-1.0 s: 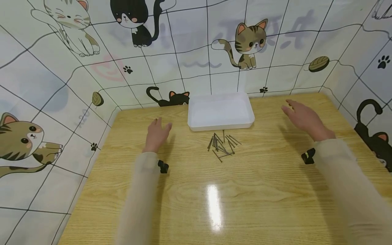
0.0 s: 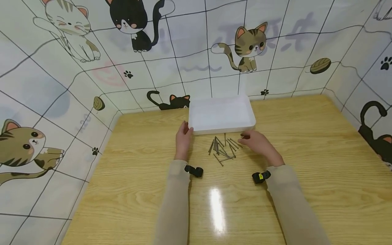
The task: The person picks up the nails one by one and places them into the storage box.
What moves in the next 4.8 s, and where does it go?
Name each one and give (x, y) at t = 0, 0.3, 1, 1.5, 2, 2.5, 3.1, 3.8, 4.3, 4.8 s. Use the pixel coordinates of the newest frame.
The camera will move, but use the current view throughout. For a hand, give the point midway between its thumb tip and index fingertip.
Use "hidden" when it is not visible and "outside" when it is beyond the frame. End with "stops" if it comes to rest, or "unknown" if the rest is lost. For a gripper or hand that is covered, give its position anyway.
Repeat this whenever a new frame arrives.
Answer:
thin metal nail: (236, 143) (236, 143) hidden hidden (234, 140) (234, 127) (236, 110) (236, 113) stops
right hand: (242, 137) (235, 143) (235, 147) (236, 145) (236, 138) (236, 126) (238, 110) stops

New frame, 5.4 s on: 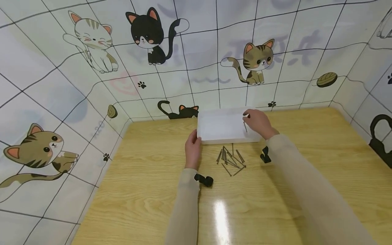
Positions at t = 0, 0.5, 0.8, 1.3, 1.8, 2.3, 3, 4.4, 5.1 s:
thin metal nail: (241, 156) (241, 156) (241, 156) (241, 156) (241, 156) (238, 153) (238, 155) (240, 148) (245, 125)
right hand: (246, 117) (250, 128) (256, 129) (248, 135) (241, 149) (239, 153) (242, 153) (243, 147) (246, 126)

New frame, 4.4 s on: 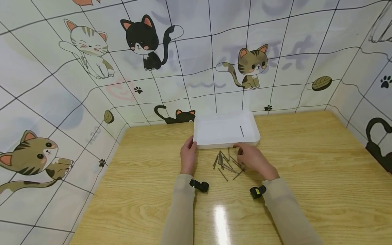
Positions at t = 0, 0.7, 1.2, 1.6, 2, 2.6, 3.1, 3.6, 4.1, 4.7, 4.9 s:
thin metal nail: (236, 152) (240, 129) (240, 119) hidden hidden hidden (244, 129) stops
right hand: (239, 151) (241, 130) (242, 120) (245, 119) (245, 125) (245, 124) (245, 121) (245, 115) (244, 114) (243, 126) (241, 134)

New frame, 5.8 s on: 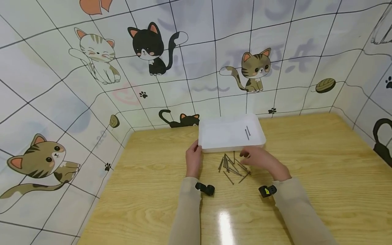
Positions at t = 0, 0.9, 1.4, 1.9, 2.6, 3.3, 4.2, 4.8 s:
thin metal nail: (234, 157) hidden hidden (238, 163) (237, 159) (236, 145) (243, 133) (244, 133)
right hand: (244, 159) (245, 168) (246, 170) (245, 167) (240, 159) (238, 146) (246, 133) (247, 133)

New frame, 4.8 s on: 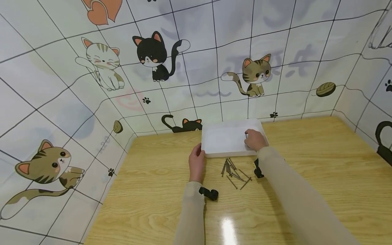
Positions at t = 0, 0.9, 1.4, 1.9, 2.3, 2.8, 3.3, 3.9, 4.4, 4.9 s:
right hand: (249, 137) (249, 137) (250, 137) (248, 132) (250, 129) (252, 131) (250, 145) (245, 157) (246, 165) (244, 171)

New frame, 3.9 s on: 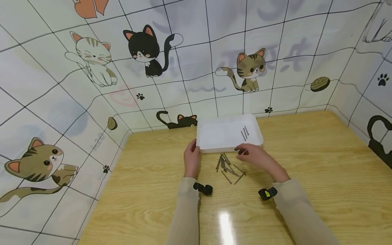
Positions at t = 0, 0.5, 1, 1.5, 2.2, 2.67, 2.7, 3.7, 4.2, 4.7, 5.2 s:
thin metal nail: (238, 169) (238, 169) (238, 169) (237, 167) (238, 168) (239, 164) (239, 163) (241, 155) (243, 152) (244, 150) (250, 141)
right hand: (239, 153) (240, 161) (238, 167) (241, 167) (245, 169) (245, 168) (245, 167) (241, 155) (243, 153) (244, 151) (251, 141)

